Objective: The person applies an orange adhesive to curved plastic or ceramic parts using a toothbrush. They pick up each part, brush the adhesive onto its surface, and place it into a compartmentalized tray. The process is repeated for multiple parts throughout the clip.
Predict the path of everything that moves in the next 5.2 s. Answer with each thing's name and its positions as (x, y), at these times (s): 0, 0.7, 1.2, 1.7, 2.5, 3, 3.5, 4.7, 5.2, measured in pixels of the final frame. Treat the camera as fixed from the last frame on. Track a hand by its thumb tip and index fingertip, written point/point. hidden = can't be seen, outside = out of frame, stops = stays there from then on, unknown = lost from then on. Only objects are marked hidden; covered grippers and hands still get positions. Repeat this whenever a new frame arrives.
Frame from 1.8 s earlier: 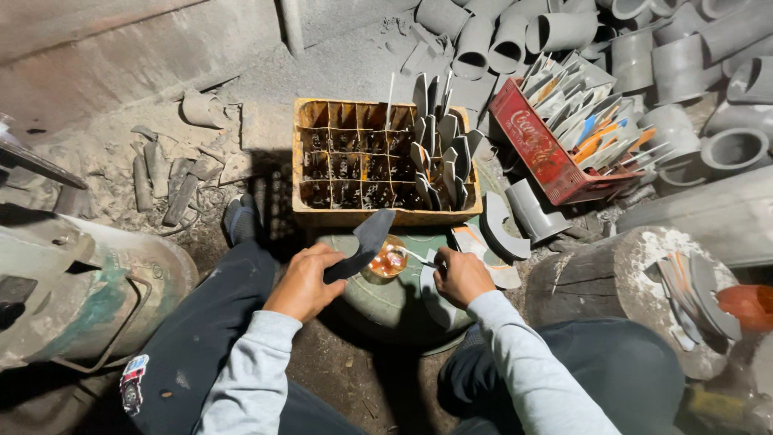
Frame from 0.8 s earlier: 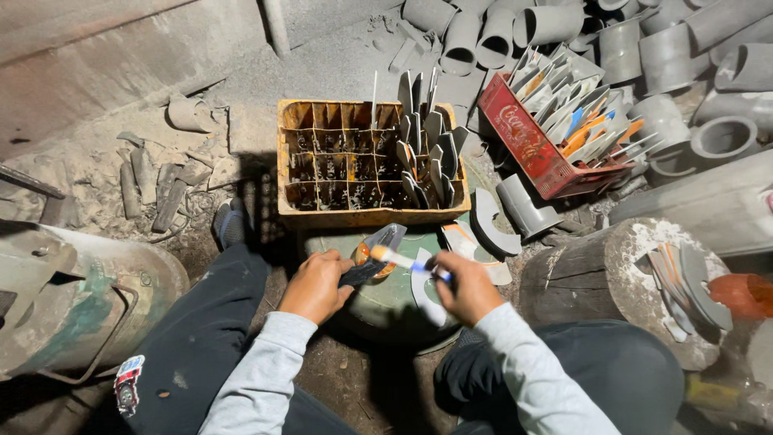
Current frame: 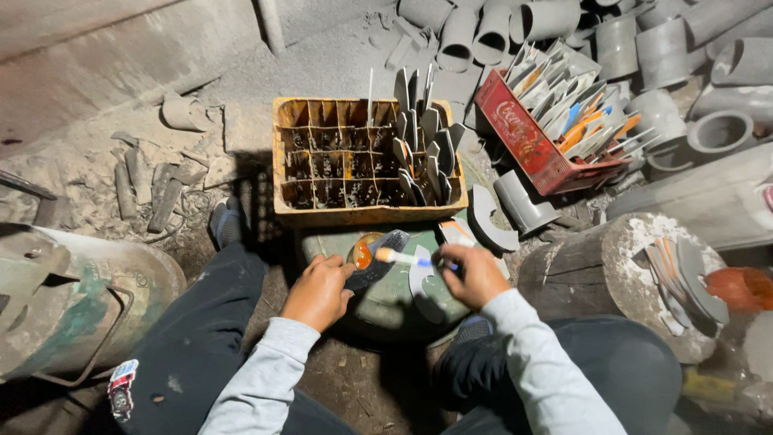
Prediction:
white and blue toothbrush: (417, 260) (442, 241) (436, 238) (421, 253) (484, 205) (444, 205) (439, 32) (383, 69) (385, 69)
dark gray curved part: (383, 257) (383, 255) (380, 251) (380, 258) (389, 240) (419, 242) (416, 64) (377, 85) (380, 90)
left hand: (346, 297)/(352, 273) (349, 297)/(352, 271) (351, 293)/(352, 269) (350, 296)/(352, 273) (375, 292)/(374, 257) (403, 304)/(402, 269) (357, 255)/(321, 191) (378, 257)/(353, 217) (374, 261)/(350, 219)
right hand: (442, 275)/(435, 264) (461, 256)/(459, 245) (463, 252)/(461, 243) (450, 269)/(446, 254) (475, 233)/(463, 223) (421, 252)/(417, 227) (408, 87)/(417, 73) (377, 105)/(400, 94) (381, 106)/(405, 96)

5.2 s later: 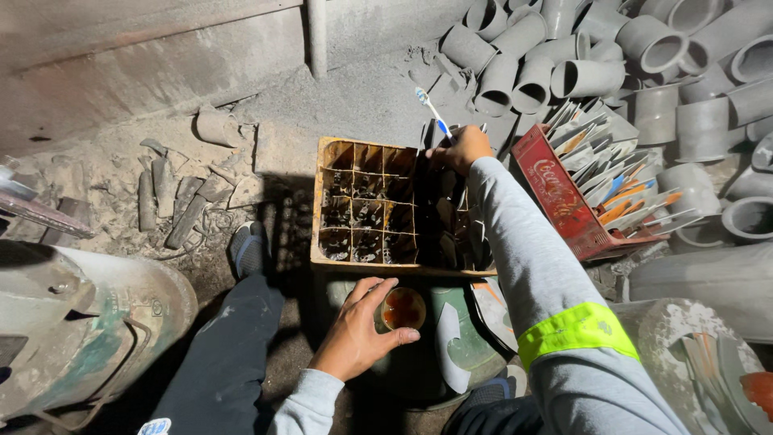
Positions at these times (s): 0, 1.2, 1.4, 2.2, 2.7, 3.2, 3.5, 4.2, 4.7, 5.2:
white and blue toothbrush: (437, 118) (576, 280) (551, 287) (421, 314) (439, 320) (455, 319) (445, 313) (437, 330) (469, 323) (432, 357)
light gray curved part: (447, 344) (444, 331) (452, 332) (322, 306) (348, 305) (375, 306) (381, 309) (384, 324) (371, 315) (399, 343)
small clear cup of orange adhesive: (402, 311) (402, 311) (402, 311) (402, 311) (420, 331) (435, 334) (435, 334) (415, 323) (426, 335) (426, 335)
left hand: (418, 336)/(393, 280) (452, 356)/(426, 340) (449, 354)/(427, 339) (297, 308)/(310, 307) (328, 295)/(342, 306) (357, 302)/(369, 306) (387, 318)/(373, 311) (419, 346)/(382, 326) (356, 318)/(355, 312) (371, 349)/(384, 348)
right hand: (428, 155)/(453, 146) (571, 311)/(568, 310) (554, 315)/(553, 303) (443, 326)/(435, 313) (452, 333)/(452, 322) (467, 339)/(466, 327) (452, 339)/(452, 326) (429, 348)/(443, 332) (484, 346)/(481, 332) (466, 374)/(459, 355)

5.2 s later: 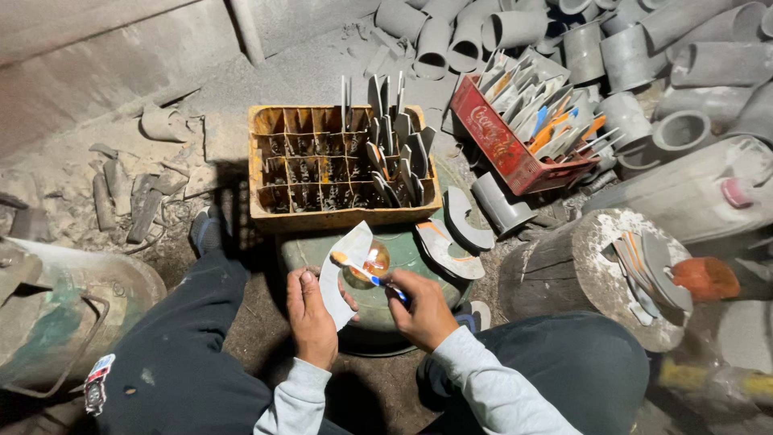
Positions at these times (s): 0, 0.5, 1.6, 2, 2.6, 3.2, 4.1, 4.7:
white and blue toothbrush: (370, 277) (412, 239) (401, 258) (400, 250) (396, 258) (406, 291) (388, 259) (410, 238)
light gray curved part: (336, 267) (338, 259) (327, 255) (320, 257) (310, 256) (318, 255) (341, 259) (341, 255)
left hand: (308, 273)/(323, 274) (308, 270)/(322, 269) (298, 262)/(313, 262) (287, 262)/(305, 263) (280, 259)/(297, 256) (287, 257)/(304, 252) (305, 263)/(327, 263) (305, 260)/(326, 261)
right hand: (403, 287)/(394, 272) (430, 256)/(425, 244) (418, 275)/(409, 265) (421, 261)/(415, 249) (413, 273)/(413, 262) (428, 300)/(423, 289) (403, 281)/(396, 267) (425, 258)/(423, 243)

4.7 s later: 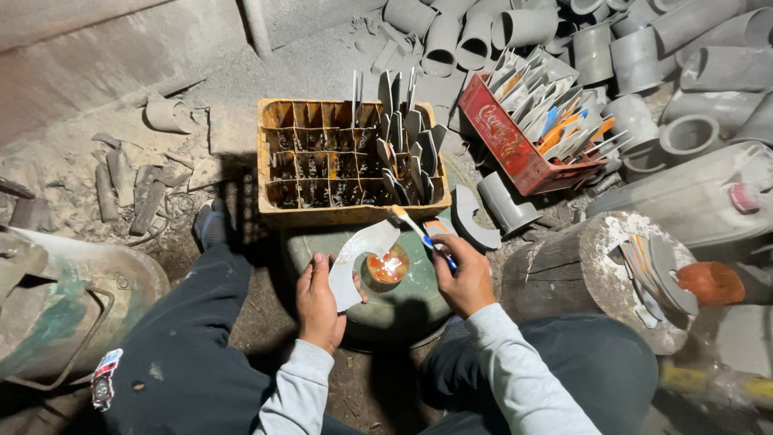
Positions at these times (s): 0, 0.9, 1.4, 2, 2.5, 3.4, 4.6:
white and blue toothbrush: (423, 236) (378, 277) (443, 259) (434, 219) (409, 263) (416, 268) (441, 241)
light gray curved part: (351, 251) (346, 243) (389, 277) (404, 282) (369, 248) (383, 242) (398, 268)
left hand: (316, 256)/(337, 257) (314, 258)/(321, 245) (359, 303)/(352, 226) (357, 313)/(379, 279) (334, 282)/(344, 254) (349, 282)/(358, 253) (344, 289)/(373, 269)
right hand: (437, 256)/(436, 241) (365, 299)/(362, 306) (444, 288)/(450, 298) (453, 239)/(449, 239) (430, 266)/(422, 254) (434, 275)/(432, 264) (462, 259)/(460, 248)

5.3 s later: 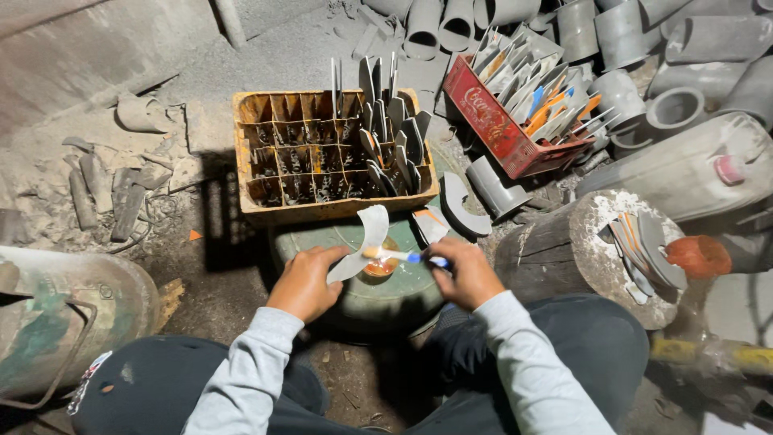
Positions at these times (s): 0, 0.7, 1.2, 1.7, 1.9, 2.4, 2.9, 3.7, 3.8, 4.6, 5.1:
white and blue toothbrush: (405, 256) (417, 234) (443, 217) (432, 218) (432, 215) (431, 207) (447, 197) (504, 165) (506, 166) (392, 254) (403, 253)
light gray curved part: (370, 242) (376, 260) (352, 233) (331, 127) (341, 82) hidden hidden (339, 88) stops
white curved part with orange marking: (431, 226) (431, 226) (431, 226) (431, 226) (431, 226) (431, 226) (431, 226) (444, 236) (439, 235) (307, 235) (322, 233)
left hand: (336, 283)/(347, 251) (333, 288)/(352, 259) (329, 278)/(333, 235) (290, 138)/(310, 112) (333, 65)/(335, 65) (342, 79)/(343, 75) (338, 97)/(341, 65) (435, 244)/(439, 236) (429, 241)/(436, 235) (296, 247)/(313, 240) (312, 241)/(330, 242)
right hand: (436, 266)/(430, 253) (441, 252)/(439, 242) (461, 230)/(461, 221) (453, 230)/(452, 222) (453, 226)/(452, 219) (454, 217)/(454, 207) (469, 212)/(467, 202) (524, 191)/(515, 185) (526, 188)/(516, 185) (412, 263)/(408, 253) (419, 261)/(422, 256)

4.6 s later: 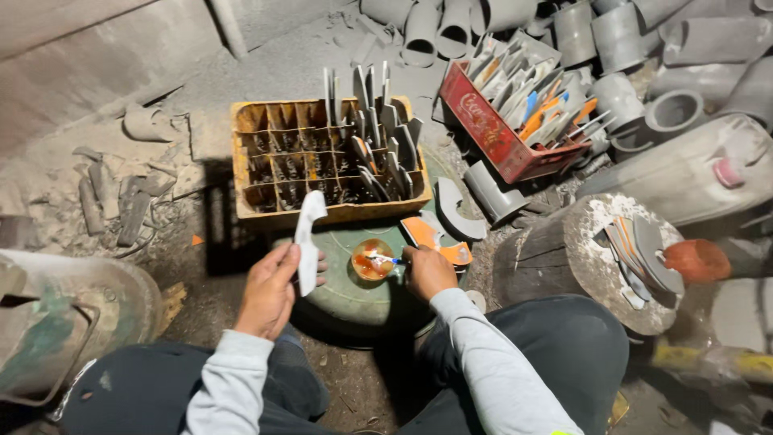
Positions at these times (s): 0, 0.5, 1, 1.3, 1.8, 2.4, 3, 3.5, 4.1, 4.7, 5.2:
white and blue toothbrush: (391, 260) (402, 259) (411, 273) (394, 238) (384, 240) (408, 252) (403, 267) (403, 237) (382, 252) (421, 221) (406, 231)
white curved part with orange marking: (307, 239) (321, 238) (324, 236) (345, 243) (349, 246) (313, 220) (313, 222) (336, 232) (350, 239) (352, 241) (358, 241)
left hand: (295, 251)/(312, 245) (310, 245)/(329, 247) (308, 241)/(333, 242) (324, 249)/(355, 256) (330, 254)/(360, 261) (296, 237)/(325, 229) (302, 245)/(322, 229) (319, 249)/(344, 247) (333, 260)/(358, 261) (332, 262)/(359, 261) (340, 263)/(366, 265)
right hand: (411, 269)/(408, 259) (417, 267)/(420, 262) (429, 277)/(429, 272) (409, 255)/(408, 245) (404, 252)/(403, 242) (426, 263)/(424, 253) (423, 270)/(423, 269) (428, 255)/(421, 251) (411, 259)/(406, 249) (432, 238)/(431, 228) (427, 247)/(423, 238)

